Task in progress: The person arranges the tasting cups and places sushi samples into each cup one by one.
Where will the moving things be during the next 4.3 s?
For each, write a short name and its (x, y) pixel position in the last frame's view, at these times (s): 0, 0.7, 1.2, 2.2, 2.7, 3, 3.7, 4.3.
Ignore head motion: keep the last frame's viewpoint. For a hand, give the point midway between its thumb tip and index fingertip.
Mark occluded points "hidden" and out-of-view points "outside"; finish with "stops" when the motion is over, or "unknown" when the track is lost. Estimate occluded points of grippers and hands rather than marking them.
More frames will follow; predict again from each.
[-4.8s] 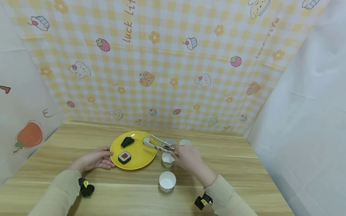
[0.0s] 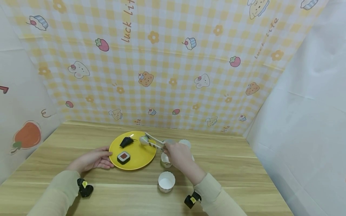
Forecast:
white serving tongs: (154, 142) (156, 142) (159, 142) (167, 147) (174, 150) (177, 152) (181, 157) (182, 159)
small sushi roll with green center: (145, 139) (146, 138) (148, 138) (154, 140) (159, 143) (163, 146) (167, 151) (168, 154)
right hand: (163, 153) (165, 152) (168, 152) (178, 156) (184, 159) (188, 162) (194, 165) (195, 168)

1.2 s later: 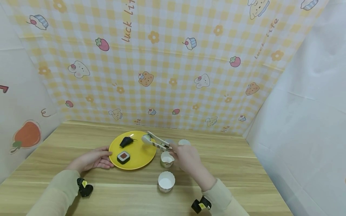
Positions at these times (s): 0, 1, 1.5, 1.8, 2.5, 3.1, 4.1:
white serving tongs: (159, 142) (167, 147) (174, 150) (176, 152) (181, 157) (182, 159) (183, 160)
small sushi roll with green center: (148, 137) (154, 140) (159, 143) (163, 145) (167, 151) (168, 154) (168, 157)
right hand: (168, 152) (177, 156) (184, 159) (188, 162) (194, 165) (195, 168) (194, 169)

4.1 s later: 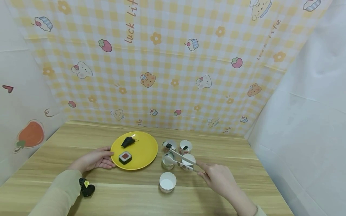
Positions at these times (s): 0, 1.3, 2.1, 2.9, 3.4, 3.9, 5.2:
white serving tongs: (184, 161) (183, 160) (175, 156) (166, 151) (161, 149) (157, 148) (149, 147)
right hand: (195, 170) (194, 168) (187, 165) (178, 160) (173, 158) (168, 157) (159, 155)

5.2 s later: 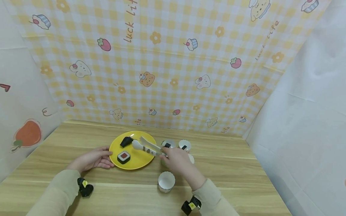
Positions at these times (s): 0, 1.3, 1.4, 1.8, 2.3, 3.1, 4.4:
white serving tongs: (148, 147) (140, 148) (139, 148) (138, 147) (134, 146) (129, 144) (128, 144)
right hand: (158, 155) (146, 159) (145, 159) (142, 159) (138, 159) (134, 159) (135, 157)

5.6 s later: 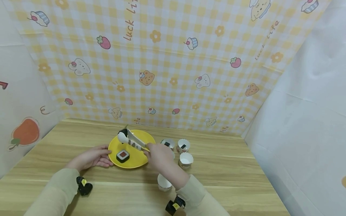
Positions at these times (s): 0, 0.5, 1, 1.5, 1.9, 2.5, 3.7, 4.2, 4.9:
white serving tongs: (134, 141) (137, 142) (142, 143) (147, 146) (153, 147) (163, 147) (184, 152) (194, 157) (201, 160)
black cone-shaped sushi hand roll: (123, 134) (125, 134) (129, 135) (132, 138) (138, 138) (146, 138) (167, 141) (179, 146) (186, 148)
right hand: (143, 152) (147, 153) (153, 154) (158, 158) (165, 158) (175, 158) (196, 164) (206, 170) (214, 173)

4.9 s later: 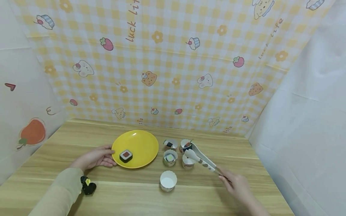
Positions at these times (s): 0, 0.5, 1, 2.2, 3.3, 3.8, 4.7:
white serving tongs: (203, 160) (206, 163) (206, 164) (204, 164) (203, 159) (196, 154) (184, 149)
black cone-shaped sushi hand roll: (188, 148) (190, 152) (190, 154) (188, 158) stops
right hand: (217, 173) (219, 176) (219, 177) (219, 177) (217, 172) (210, 168) (198, 161)

